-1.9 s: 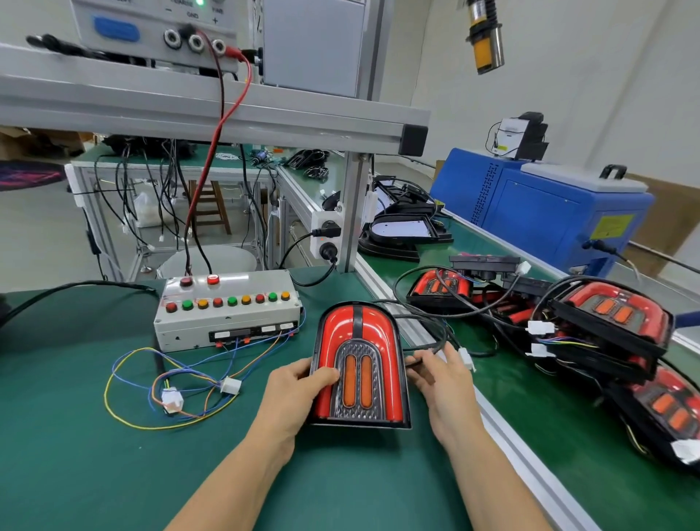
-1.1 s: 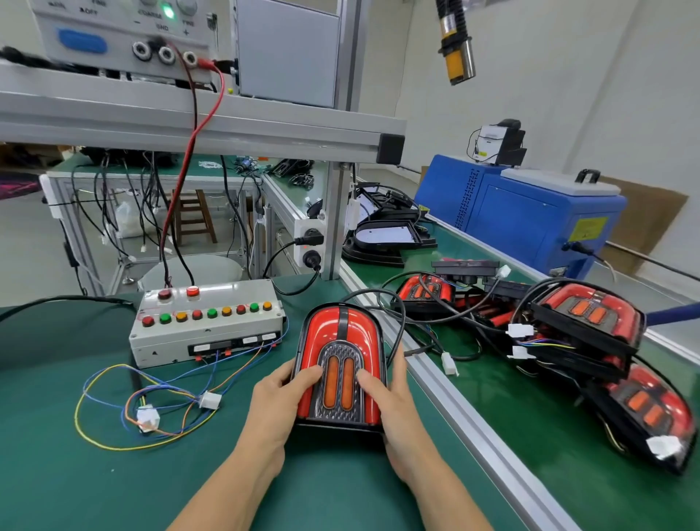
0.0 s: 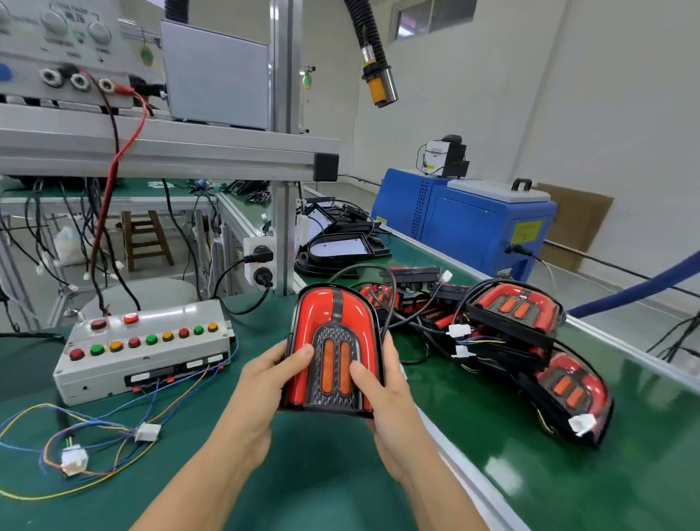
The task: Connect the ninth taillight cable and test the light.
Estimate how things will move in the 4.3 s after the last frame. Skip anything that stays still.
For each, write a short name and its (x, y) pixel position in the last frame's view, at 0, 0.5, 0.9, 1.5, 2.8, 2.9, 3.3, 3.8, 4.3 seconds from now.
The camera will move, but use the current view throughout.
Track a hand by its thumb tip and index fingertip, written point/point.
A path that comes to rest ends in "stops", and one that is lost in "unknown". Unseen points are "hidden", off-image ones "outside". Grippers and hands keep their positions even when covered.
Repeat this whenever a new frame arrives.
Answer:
red and black taillight: (334, 353) (478, 316) (607, 344) (630, 410) (619, 425) (617, 426) (633, 471) (619, 468) (635, 447)
left hand: (316, 348)/(325, 342) (438, 300)/(450, 308) (568, 317)/(577, 329) (595, 415)/(593, 369) (561, 435)/(606, 377) (559, 439)/(603, 377) (510, 437)/(518, 395) (486, 426)/(481, 384) (351, 401)/(346, 355)
right hand: (348, 363)/(373, 322) (481, 323)/(519, 295) (617, 354)/(626, 330) (648, 421)/(656, 407) (608, 374)/(606, 370) (604, 373)/(606, 365) (617, 397)/(631, 371) (566, 372)/(586, 351) (367, 376)/(383, 335)

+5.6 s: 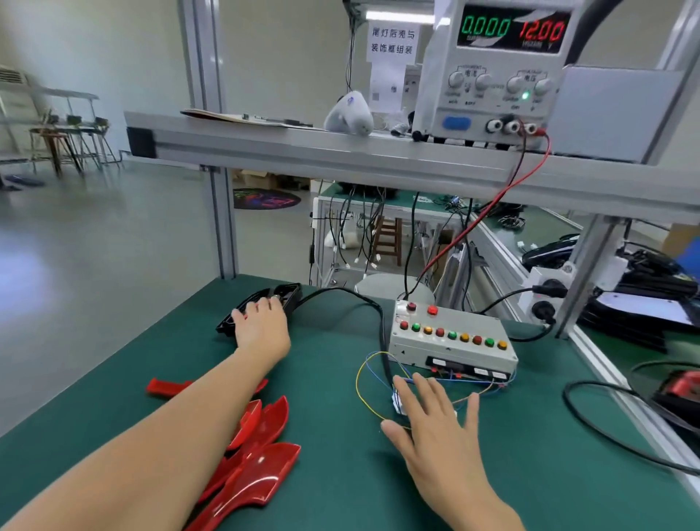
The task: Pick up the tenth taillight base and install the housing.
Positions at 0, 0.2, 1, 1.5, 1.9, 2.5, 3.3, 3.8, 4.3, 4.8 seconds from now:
black taillight base with orange strips: (260, 307) (263, 305) (338, 287) (472, 386) (539, 432) (564, 450) (509, 436) (517, 440) (511, 435) (506, 432)
curved red housing strip: (191, 388) (191, 388) (191, 388) (191, 388) (191, 388) (191, 388) (191, 388) (191, 388) (191, 388) (214, 382)
black cable with white plug: (398, 403) (398, 403) (398, 403) (398, 403) (398, 403) (483, 467) (454, 454) (463, 457) stops
left hand: (281, 334)/(269, 296) (278, 327)/(274, 307) (358, 341)/(350, 314) (505, 471)/(508, 436) (462, 438)/(453, 358) (436, 410)/(423, 380) (388, 382)/(410, 369) (343, 360)/(356, 348) (269, 374)/(277, 367) (267, 371)/(280, 363)
right hand: (386, 412)/(396, 367) (388, 409)/(397, 365) (403, 329)/(388, 328) (503, 394)/(471, 392) (567, 440)/(525, 428) (602, 461)/(568, 444) (541, 446)/(530, 459) (545, 438)/(549, 408) (516, 425)/(517, 391) (515, 425)/(509, 394)

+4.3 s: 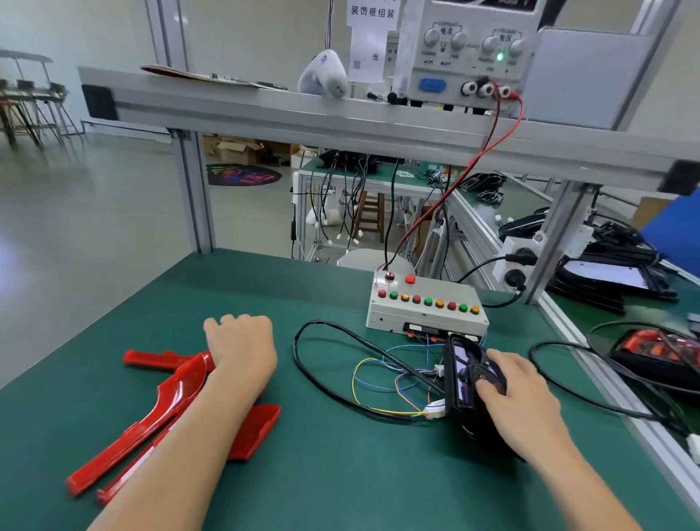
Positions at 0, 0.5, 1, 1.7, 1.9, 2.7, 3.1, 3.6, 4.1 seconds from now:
black taillight base with orange strips: (479, 389) (475, 387) (466, 383) (515, 397) (515, 397) (486, 387) (499, 381) (503, 379) (487, 368)
curved red housing strip: (180, 361) (195, 353) (378, 296) (436, 301) (458, 308) (511, 356) (463, 360) (449, 364) (438, 368)
left hand: (249, 342)/(256, 335) (247, 339)/(260, 331) (384, 270)/(393, 250) (428, 249)/(428, 237) (447, 260)/(446, 258) (444, 337)/(457, 333) (450, 319)/(461, 329) (450, 324)/(455, 324) (435, 318)/(426, 303)
right hand: (483, 379)/(486, 350) (482, 379)/(479, 352) (452, 355)/(457, 315) (445, 344)/(445, 311) (470, 348)/(465, 319) (514, 379)/(506, 361) (459, 420)/(474, 377) (443, 445)/(464, 398) (511, 418)/(503, 463)

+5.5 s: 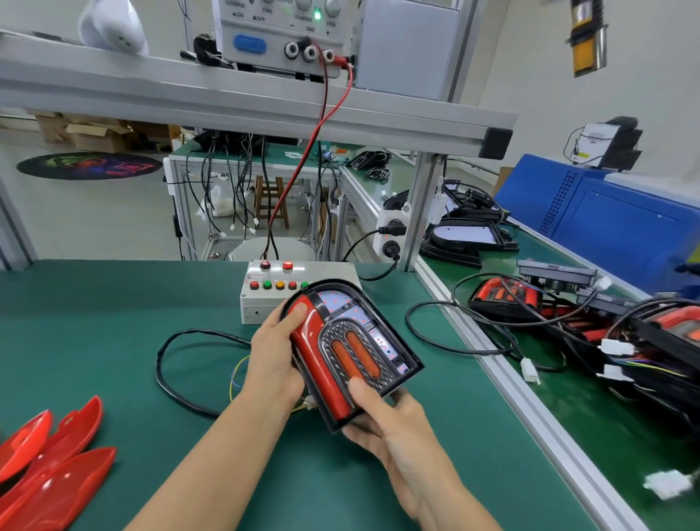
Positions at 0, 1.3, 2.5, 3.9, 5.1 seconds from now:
black taillight base with orange strips: (350, 353) (339, 391) (340, 393) (348, 392) (346, 400)
curved red housing strip: (316, 359) (320, 376) (318, 379) (317, 388) (308, 402)
curved red housing strip: (60, 493) hidden (126, 423) (376, 364) (379, 377)
left hand: (309, 309)/(313, 297) (114, 378)/(115, 368) (163, 343)/(177, 340) (348, 319)/(336, 331) (344, 327)/(340, 321)
right hand: (346, 387)/(352, 376) (363, 373)/(357, 363) (363, 354)/(382, 319) (375, 381)/(368, 358) (367, 419)/(363, 402)

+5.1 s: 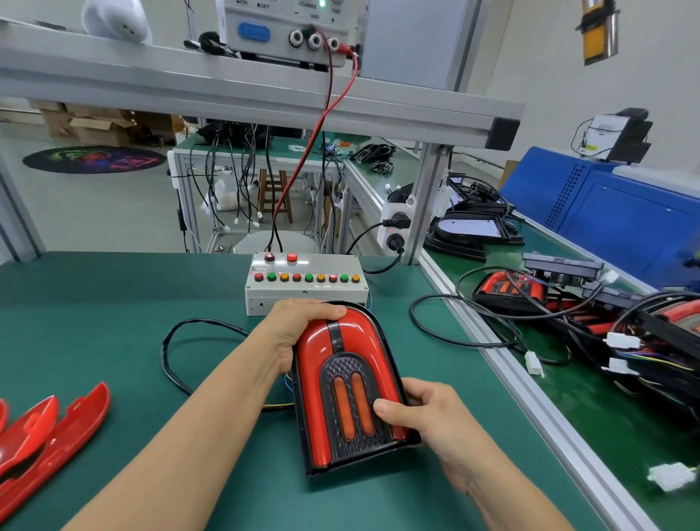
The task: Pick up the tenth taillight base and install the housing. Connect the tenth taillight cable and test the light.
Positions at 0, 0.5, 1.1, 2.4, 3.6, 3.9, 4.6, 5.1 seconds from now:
black taillight base with orange strips: (350, 389) (373, 354) (402, 367) (535, 282) (572, 210) (528, 293) (488, 372) (486, 374)
curved red housing strip: (313, 392) (339, 351) (369, 345) (512, 250) (550, 190) (504, 270) (453, 360) (453, 361)
curved red housing strip: (383, 367) (407, 347) (436, 369) (567, 296) (594, 209) (564, 299) (521, 373) (519, 375)
black cable with white plug: hidden hidden hidden (344, 392) (340, 393) (330, 387) (330, 387) (318, 383)
left hand: (348, 318)/(344, 313) (354, 311)/(346, 306) (375, 357)/(385, 322) (309, 448)/(318, 432) (317, 400)/(323, 405) (290, 347)/(287, 330) (277, 339)/(282, 340) (300, 355)/(305, 351)
right hand: (371, 409)/(367, 392) (389, 383)/(390, 370) (448, 351)/(395, 346) (609, 277)/(540, 261) (637, 176)/(579, 196) (574, 269)/(536, 277) (509, 349)/(499, 361) (497, 341)/(519, 312)

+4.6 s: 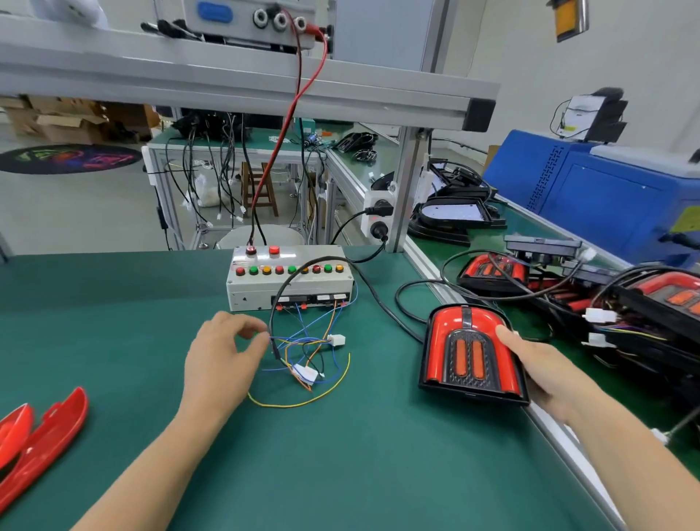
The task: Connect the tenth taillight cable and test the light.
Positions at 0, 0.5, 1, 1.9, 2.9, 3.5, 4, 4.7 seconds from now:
curved red housing strip: (439, 344) (436, 346) (431, 329) stops
black cable with white plug: (305, 374) (302, 374) (255, 281) (305, 330) (345, 350) (351, 322) (335, 334) (331, 337)
white connector with colored wires: (337, 340) (337, 340) (337, 340) hidden (331, 333) (329, 323) (332, 335) (323, 339)
left hand: (261, 333)/(266, 333) (285, 347)/(290, 343) (274, 277)/(291, 265) (313, 334)/(319, 321) (324, 321)/(319, 322) (318, 336)/(326, 322) (320, 340)/(331, 324) (310, 343)/(319, 332)
right hand: (492, 329)/(483, 342) (480, 322)/(500, 293) (395, 315)/(391, 274) (355, 349)/(353, 337) (357, 339)/(348, 340) (361, 317)/(355, 320) (348, 324)/(339, 328) (342, 334)/(334, 317)

